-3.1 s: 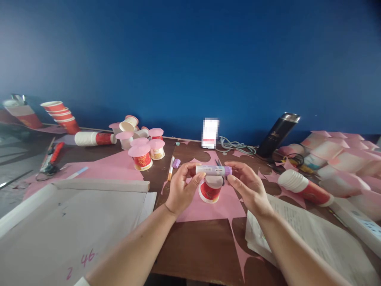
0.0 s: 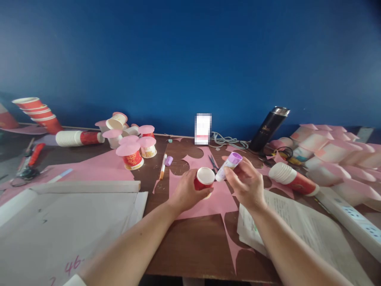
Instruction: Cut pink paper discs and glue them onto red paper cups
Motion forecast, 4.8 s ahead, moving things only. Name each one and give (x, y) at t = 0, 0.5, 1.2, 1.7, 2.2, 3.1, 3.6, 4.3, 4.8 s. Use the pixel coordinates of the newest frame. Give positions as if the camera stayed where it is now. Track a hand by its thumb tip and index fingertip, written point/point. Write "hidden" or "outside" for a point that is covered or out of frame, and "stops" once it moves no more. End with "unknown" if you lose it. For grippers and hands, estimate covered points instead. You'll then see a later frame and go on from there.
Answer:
left hand: (212, 188)/(205, 175) (213, 192)/(198, 161) (211, 196)/(194, 160) (212, 198)/(192, 158) unknown
right hand: (225, 169)/(221, 163) (227, 166)/(224, 158) (223, 167)/(221, 156) (227, 164)/(224, 154) (231, 163)/(228, 154) (224, 164)/(220, 159) (222, 165)/(220, 160) (224, 163)/(221, 157) (225, 163)/(223, 154)

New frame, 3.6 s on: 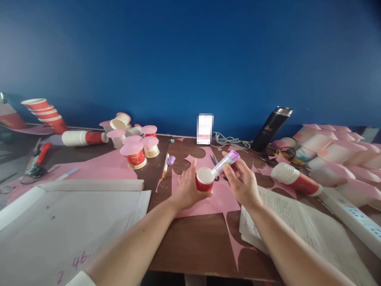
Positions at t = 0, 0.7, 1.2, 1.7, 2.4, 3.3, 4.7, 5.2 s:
purple and white glue stick: (225, 163) (226, 163) (227, 161) (227, 162) (225, 162) (228, 163) (219, 172) (226, 165)
right hand: (225, 164)/(222, 160) (226, 163)/(224, 157) (227, 162)/(225, 154) (226, 164)/(225, 154) (225, 164)/(222, 154) (228, 164)/(225, 153) (218, 177)/(215, 168) (226, 169)/(223, 162)

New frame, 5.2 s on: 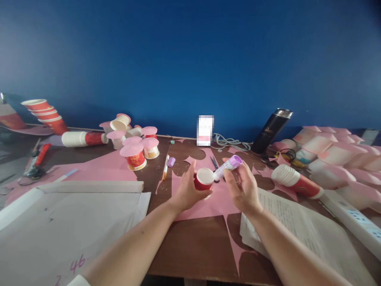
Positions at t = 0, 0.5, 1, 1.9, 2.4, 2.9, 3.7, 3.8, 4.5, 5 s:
purple and white glue stick: (227, 167) (229, 164) (233, 162) (241, 160) (236, 161) (235, 157) (226, 159) stops
purple glue stick cap: (171, 162) (171, 162) (171, 162) (171, 162) (171, 162) (190, 151) (203, 157) (204, 156) (204, 158) (205, 159)
right hand: (227, 171)/(224, 164) (229, 168)/(227, 160) (233, 165)/(231, 158) (243, 158)/(237, 160) (242, 157)/(238, 163) (240, 157)/(237, 159) (230, 163)/(229, 157) stops

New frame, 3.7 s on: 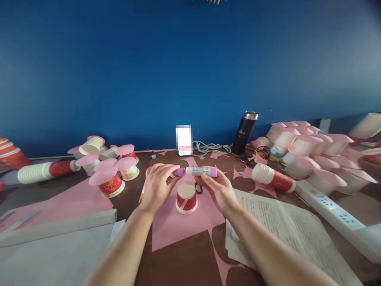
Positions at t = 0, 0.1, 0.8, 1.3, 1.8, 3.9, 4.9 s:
purple glue stick cap: (179, 172) (179, 171) (180, 173) (181, 174) (181, 175) hidden (201, 159)
red paper cup: (186, 198) (186, 198) (186, 198) (186, 198) (186, 198) (186, 198) (156, 167)
left hand: (179, 175)/(180, 167) (178, 175)/(180, 167) (179, 177)/(181, 168) (180, 177)/(182, 169) (183, 179)/(184, 168) (174, 174)/(173, 176) (163, 172)/(145, 159)

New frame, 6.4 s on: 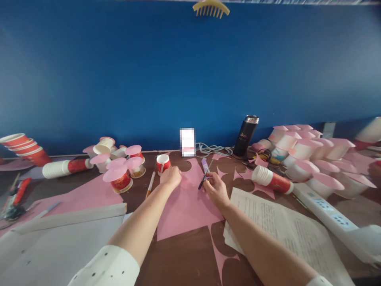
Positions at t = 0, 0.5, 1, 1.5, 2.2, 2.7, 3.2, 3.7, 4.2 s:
pink paper disc: (186, 182) (186, 182) (188, 181) (173, 167) (152, 148) (155, 150) (158, 153) (154, 158) (151, 164)
right hand: (206, 180)/(203, 177) (201, 185)/(200, 183) (200, 187)/(200, 185) (203, 183)/(204, 179) (204, 182)/(202, 177) (202, 185)/(199, 181) (202, 184)/(198, 182) stops

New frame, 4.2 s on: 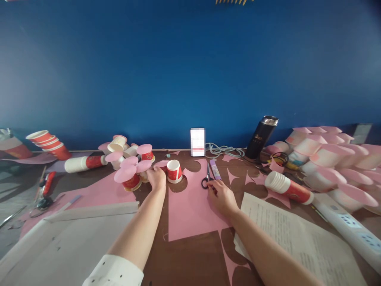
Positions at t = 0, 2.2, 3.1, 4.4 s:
pink paper disc: (161, 164) (174, 175) (193, 182) (190, 178)
left hand: (157, 164)/(158, 165) (170, 175)/(170, 177) (183, 177)/(182, 183) (179, 178)/(178, 182)
right hand: (211, 188)/(206, 185) (212, 187)/(207, 180) (218, 180)/(213, 180) (209, 183)/(210, 187)

